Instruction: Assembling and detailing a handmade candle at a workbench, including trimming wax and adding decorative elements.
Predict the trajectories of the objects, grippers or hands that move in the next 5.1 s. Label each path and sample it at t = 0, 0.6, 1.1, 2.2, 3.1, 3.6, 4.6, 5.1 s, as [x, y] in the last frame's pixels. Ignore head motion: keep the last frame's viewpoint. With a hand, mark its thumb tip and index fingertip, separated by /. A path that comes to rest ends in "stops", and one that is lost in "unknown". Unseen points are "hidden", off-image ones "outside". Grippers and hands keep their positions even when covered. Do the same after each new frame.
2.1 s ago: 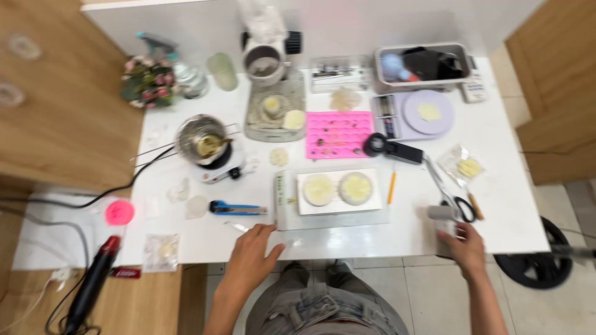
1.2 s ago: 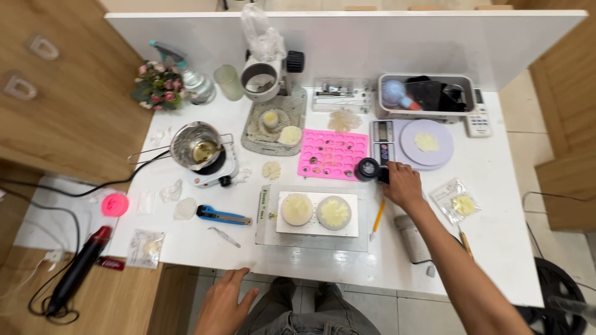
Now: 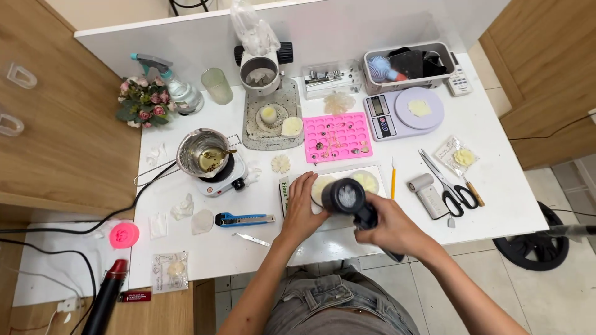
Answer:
black handheld fan: [361, 210] [382, 193] [425, 189] [416, 200] [373, 204] [420, 193] [442, 195] [447, 190]
left hand: [332, 212]/[315, 175] [338, 208]/[312, 178] [340, 209]/[312, 178] [337, 208]/[310, 173] [339, 211]/[322, 176] [366, 209]/[352, 166] [374, 207]/[363, 168] [367, 205]/[366, 157]
right hand: [361, 227]/[359, 199] [366, 205]/[365, 160] [402, 191]/[397, 137] [372, 175]/[374, 147] [343, 173]/[342, 148] [382, 159]/[381, 140] [396, 166]/[395, 148] [401, 160]/[399, 144]

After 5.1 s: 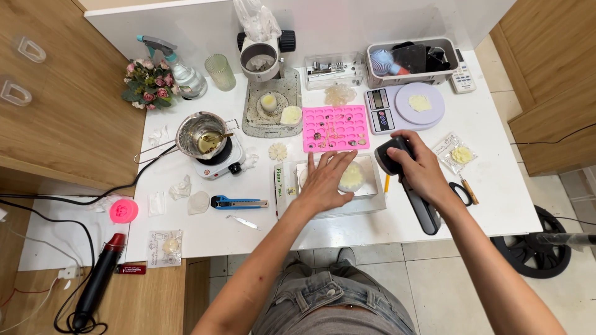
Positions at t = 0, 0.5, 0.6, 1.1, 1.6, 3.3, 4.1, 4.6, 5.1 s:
black handheld fan: [406, 181] [399, 179] [388, 185] [351, 187] [355, 185] [354, 199] [355, 191] [364, 187] [372, 186]
left hand: [353, 199]/[354, 150] [323, 176]/[308, 153] [312, 182]/[297, 160] [317, 203]/[304, 172] [308, 209]/[294, 193] unknown
right hand: [386, 155]/[387, 139] [378, 156]/[381, 138] [366, 160]/[368, 141] [328, 164]/[329, 142] [333, 164]/[335, 143] [325, 188]/[327, 160] [326, 181]/[331, 151] [338, 172]/[344, 142] [347, 166]/[352, 140]

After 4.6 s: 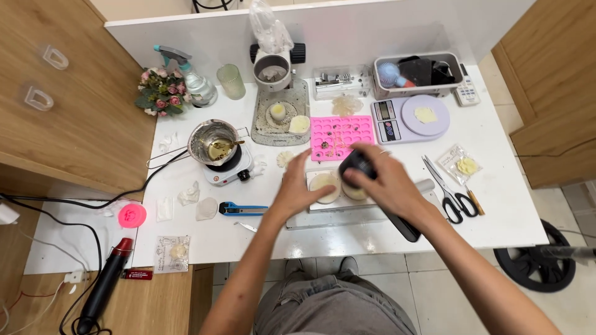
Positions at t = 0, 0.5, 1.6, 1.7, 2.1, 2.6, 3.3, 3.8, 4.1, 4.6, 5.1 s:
black handheld fan: [374, 190] [382, 189] [379, 187] [380, 188] [379, 191] [382, 188] [382, 182] [372, 178] [369, 186] [371, 175] [427, 168]
round white mold with wax: [324, 187] [324, 186] [318, 180] [319, 178] [328, 175] [330, 176] [324, 181] [325, 178] [324, 177] [318, 175] [311, 189]
left hand: [331, 188]/[307, 148] [337, 206]/[318, 160] [332, 198]/[313, 166] [331, 191]/[313, 165] [310, 168]/[323, 163] [308, 166]/[328, 164] [310, 163]/[332, 163] [302, 161]/[327, 159] [304, 164]/[324, 156] [306, 186]/[310, 151] [296, 188]/[302, 168]
right hand: [348, 174]/[354, 146] [358, 169]/[362, 144] [360, 161]/[360, 142] [361, 161]/[359, 143] [361, 164]/[356, 146] [364, 161]/[359, 142] [362, 161]/[361, 136] [351, 162]/[352, 134] [349, 164]/[349, 137] [352, 156]/[353, 129] [429, 165]/[437, 135]

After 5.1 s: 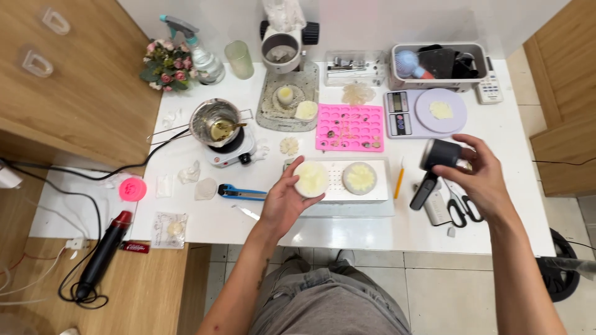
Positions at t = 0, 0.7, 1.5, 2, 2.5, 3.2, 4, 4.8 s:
black handheld fan: [434, 169] [408, 148] [381, 123] [327, 176] [330, 185] [333, 180] stops
round white mold with wax: [310, 179] [307, 200] [291, 214] [254, 248] [248, 244] [207, 254] [143, 169] [160, 128]
blue utility knife: [242, 193] [242, 193] [242, 193] [242, 193] [242, 193] [242, 193] [238, 190] [227, 153]
left hand: [296, 176]/[304, 156] [291, 200]/[295, 179] [274, 216]/[277, 192] [234, 254]/[237, 229] [229, 248]/[234, 224] [184, 260]/[193, 236] [112, 172]/[137, 151] [131, 117]/[168, 108]
right hand: [437, 166]/[450, 135] [428, 156]/[401, 134] [385, 110]/[364, 98] [313, 185]/[309, 178] [322, 198]/[311, 181] [274, 207]/[272, 199] [228, 192]/[234, 171] [227, 169]/[223, 162]

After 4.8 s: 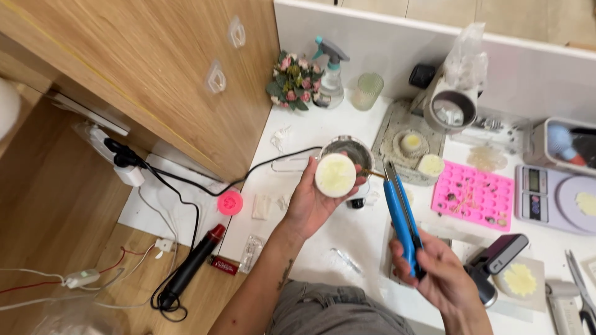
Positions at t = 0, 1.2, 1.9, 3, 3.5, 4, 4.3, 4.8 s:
round white mold with wax: [335, 175] [345, 169] stops
blue utility knife: [402, 221] [369, 213] [373, 211] [372, 213] [372, 212] [378, 207] stops
left hand: [310, 156]/[347, 154] [321, 148]/[351, 142] [323, 150]/[355, 146] [324, 153]/[352, 142] [326, 155]/[352, 142] stops
right hand: [424, 253]/[398, 231] [370, 231]/[378, 206] [372, 230]/[381, 205] [369, 233]/[380, 207] [370, 230]/[382, 205] [375, 226]/[391, 201] stops

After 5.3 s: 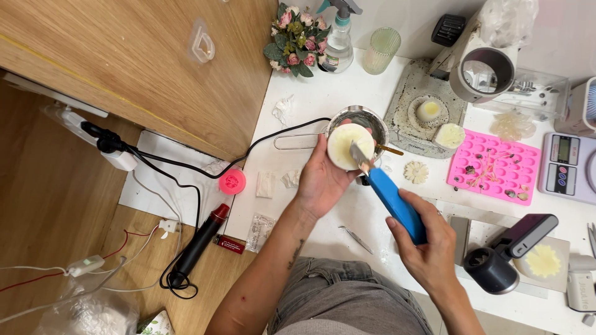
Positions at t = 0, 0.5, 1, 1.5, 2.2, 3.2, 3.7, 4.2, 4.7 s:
round white mold with wax: [351, 146] [343, 140] [348, 142] [349, 143] [349, 145] [325, 157] [304, 139] [308, 143] [300, 143]
blue utility knife: [392, 198] [395, 198] [393, 192] [393, 192] [390, 193] [393, 186] [390, 209] [402, 218] [402, 215]
left hand: [322, 134]/[350, 119] [315, 119]/[347, 122] [321, 123]/[349, 122] [322, 123]/[350, 124] [322, 124]/[349, 125] [305, 132]/[330, 139] [287, 115]/[308, 128] [294, 123]/[312, 135] [283, 124]/[306, 134]
right hand: [390, 218]/[405, 192] [394, 219]/[405, 193] [391, 212]/[403, 186] [391, 212]/[403, 186] [390, 212]/[401, 186] [403, 199]/[398, 187] [403, 202]/[386, 210] [418, 214]/[399, 224] [406, 233]/[408, 211]

